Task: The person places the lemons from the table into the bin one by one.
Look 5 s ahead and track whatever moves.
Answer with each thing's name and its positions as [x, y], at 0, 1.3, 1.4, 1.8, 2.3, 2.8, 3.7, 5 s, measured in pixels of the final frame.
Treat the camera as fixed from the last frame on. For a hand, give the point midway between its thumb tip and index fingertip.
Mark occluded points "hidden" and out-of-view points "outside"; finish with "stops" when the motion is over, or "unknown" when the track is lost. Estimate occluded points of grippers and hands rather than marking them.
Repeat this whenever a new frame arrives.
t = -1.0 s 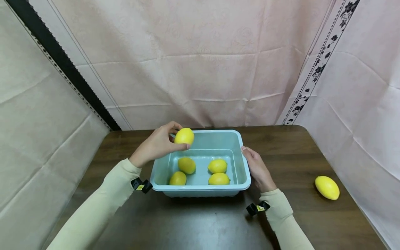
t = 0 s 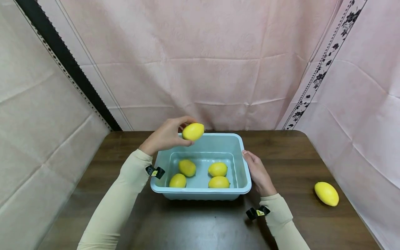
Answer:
yellow lemon: [193, 132] [201, 147] [202, 147] [202, 148] [207, 173] stops
left hand: [195, 134] [202, 149] [202, 150] [202, 150] [203, 147] [201, 140] [182, 144] [157, 145]

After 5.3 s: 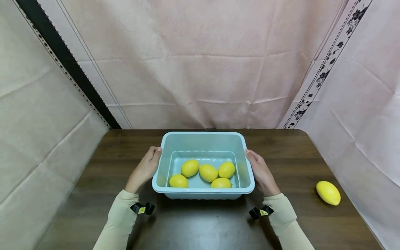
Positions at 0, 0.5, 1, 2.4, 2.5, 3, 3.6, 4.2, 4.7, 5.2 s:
yellow lemon: [328, 193] [328, 193] [328, 193] [328, 193] [328, 193] [324, 189] [313, 186] [305, 183] [299, 178] [292, 175]
right hand: [242, 151] [242, 152] [250, 158] [303, 169] [306, 169] [312, 178] [304, 183] [296, 180] [288, 174] [279, 170]

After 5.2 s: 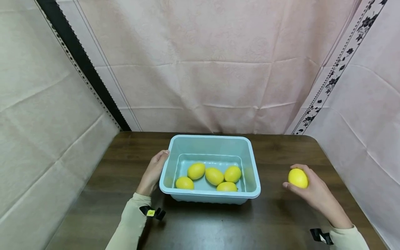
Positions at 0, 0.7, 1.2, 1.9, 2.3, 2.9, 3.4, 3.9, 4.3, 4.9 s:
yellow lemon: [298, 179] [285, 170] [269, 164] [248, 165] [239, 165] [226, 174] [215, 177] [209, 176] [207, 183] [207, 183]
right hand: [286, 175] [276, 169] [261, 164] [243, 165] [233, 166] [218, 175] [208, 178] [201, 177] [201, 182] [210, 176]

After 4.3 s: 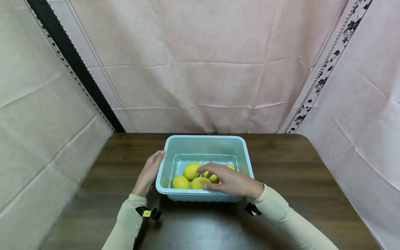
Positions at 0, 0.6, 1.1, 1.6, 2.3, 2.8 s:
right hand: [198, 181] [207, 174] [230, 161] [246, 161] stops

